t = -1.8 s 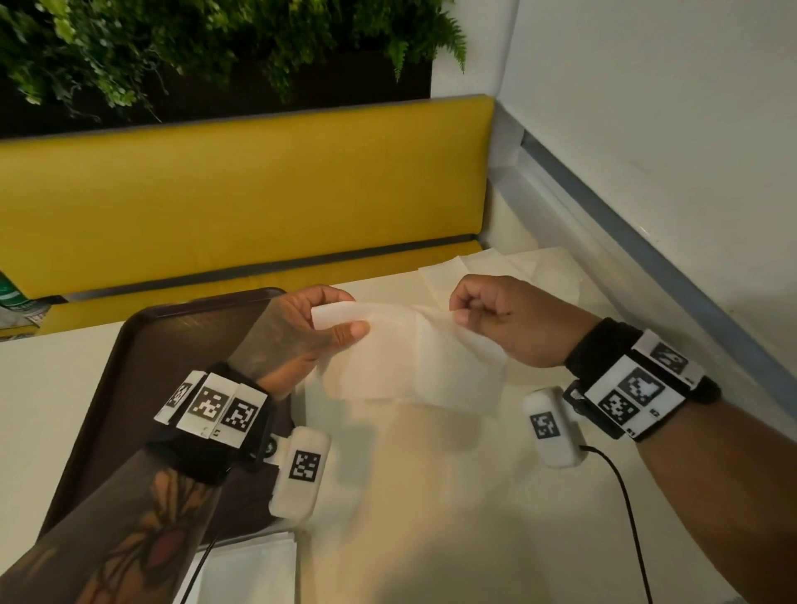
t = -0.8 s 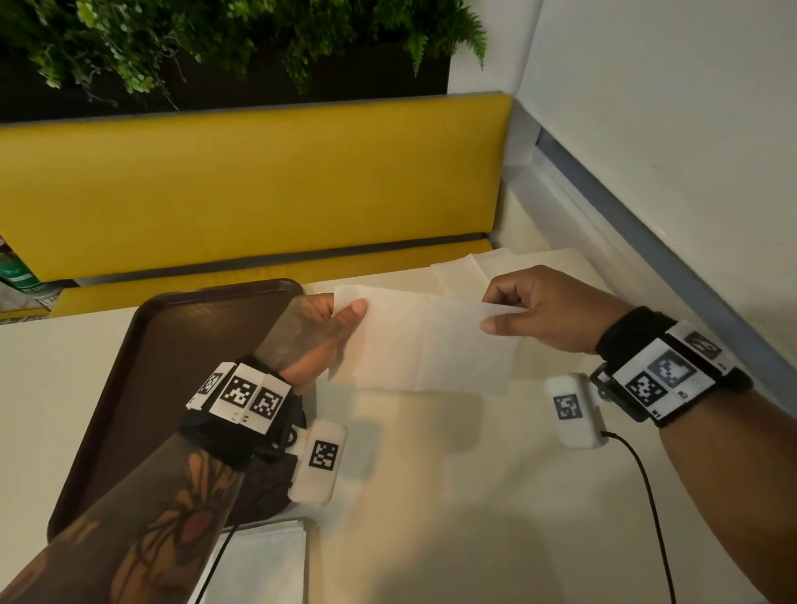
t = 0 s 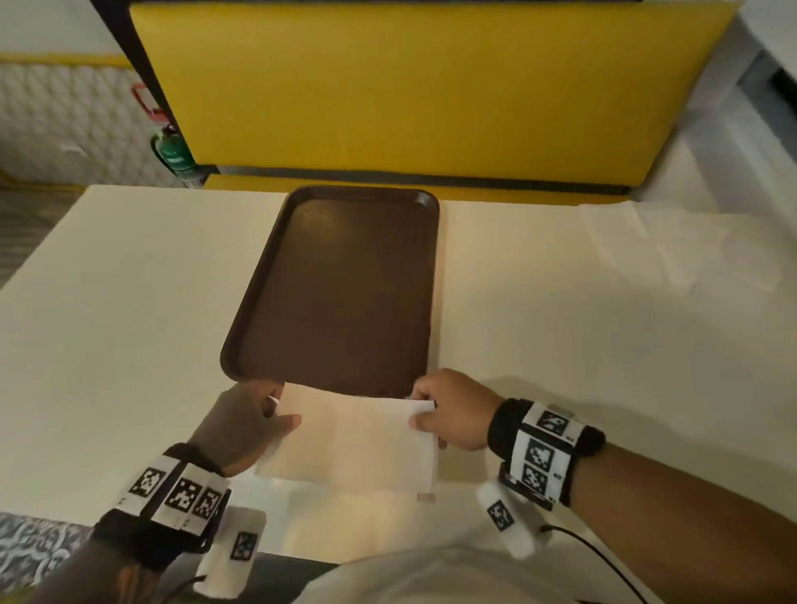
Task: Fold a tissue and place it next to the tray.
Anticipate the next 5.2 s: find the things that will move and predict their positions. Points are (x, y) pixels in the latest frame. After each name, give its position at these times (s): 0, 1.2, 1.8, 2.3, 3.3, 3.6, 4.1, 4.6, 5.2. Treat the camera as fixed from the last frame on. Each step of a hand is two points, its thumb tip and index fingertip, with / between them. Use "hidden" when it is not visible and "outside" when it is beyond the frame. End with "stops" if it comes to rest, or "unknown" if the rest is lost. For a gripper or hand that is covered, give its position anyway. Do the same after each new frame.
white paper tissue: (626, 239) (626, 239) (626, 239) (638, 226) (658, 253) (605, 248) (588, 237) (567, 218) (530, 276)
left hand: (300, 414)/(291, 405) (495, 321)/(480, 301) (577, 328)/(576, 297) (586, 298)/(576, 267) (643, 241)/(639, 223) (612, 235)/(587, 186) (591, 211)/(614, 203) (552, 228)/(562, 198) (476, 242)/(472, 231)
right hand: (412, 415)/(417, 416) (515, 354)/(524, 340) (625, 281)/(638, 271) (637, 257)/(631, 244) (733, 159)/(688, 146) (692, 201)/(710, 190) (553, 261)/(575, 224) (565, 244)/(603, 217) (577, 252)/(579, 264)

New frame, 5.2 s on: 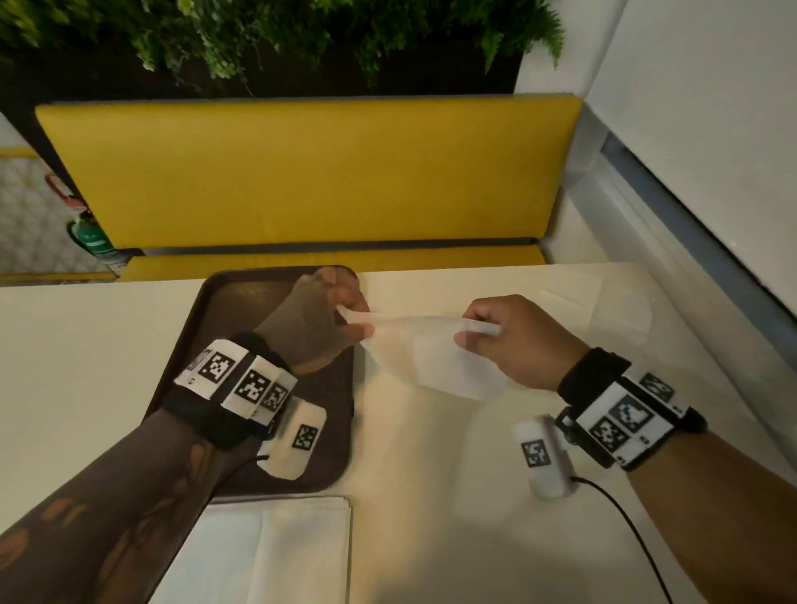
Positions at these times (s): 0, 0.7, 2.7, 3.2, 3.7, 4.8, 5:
white paper tissue: (426, 354) (273, 544) hidden hidden hidden hidden hidden
white paper tissue: (598, 308) (598, 308) (598, 308) (608, 305) (529, 289) (526, 342) (492, 338)
left hand: (371, 329)/(367, 318) (209, 526)/(204, 497) unknown
right hand: (459, 331)/(463, 341) (329, 516)/(332, 513) unknown

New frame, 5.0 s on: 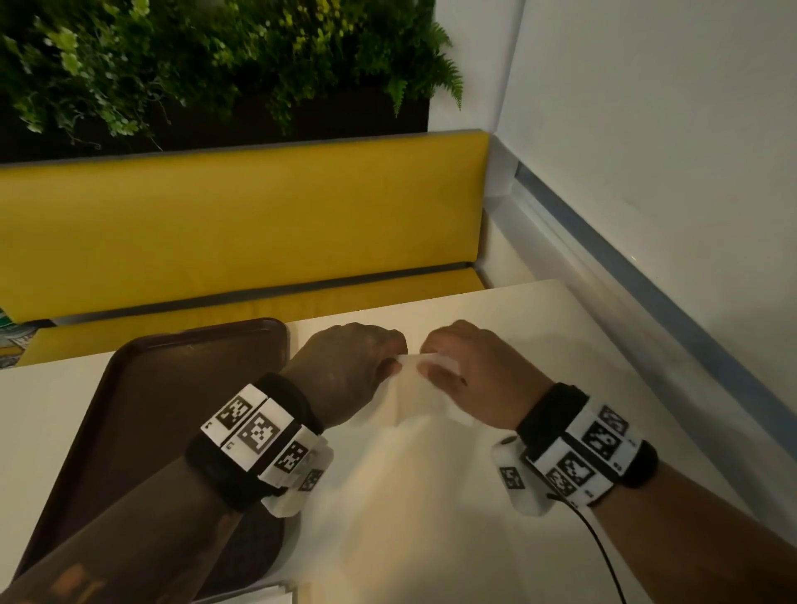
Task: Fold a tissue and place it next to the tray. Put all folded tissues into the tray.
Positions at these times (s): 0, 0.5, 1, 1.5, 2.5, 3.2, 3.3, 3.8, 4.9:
white paper tissue: (411, 389) (389, 376) (376, 392) (240, 588) outside outside outside hidden hidden
stack of folded white tissues: (259, 597) (259, 597) (259, 597) (259, 597) (259, 597) (259, 597) (259, 597) outside outside
left hand: (402, 356)/(405, 355) (351, 342)/(344, 345) (309, 341)/(311, 351) (165, 540)/(161, 543) outside outside outside outside (71, 583)/(49, 564)
right hand: (417, 365)/(422, 352) (464, 332)/(461, 340) (437, 352)/(442, 364) (317, 517)/(326, 524) outside outside outside/(250, 597) outside/(259, 588) (201, 525)/(228, 485)

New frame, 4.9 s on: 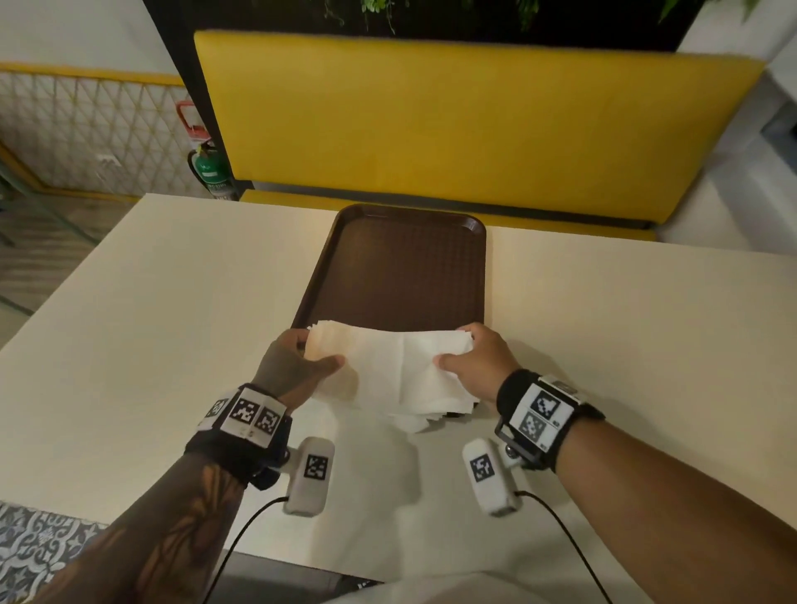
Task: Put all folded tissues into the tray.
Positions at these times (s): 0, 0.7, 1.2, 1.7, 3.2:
stack of folded white tissues: (394, 370) (397, 326) (396, 325) (391, 351) (395, 356)
left hand: (346, 357)/(323, 341) (345, 309)/(366, 298) (347, 307)/(372, 303) (342, 342)/(323, 320) (365, 373)/(375, 341)
right hand: (434, 354)/(451, 334) (449, 311)/(428, 318) (432, 319)/(402, 315) (429, 352)/(436, 350) (427, 365)/(427, 346)

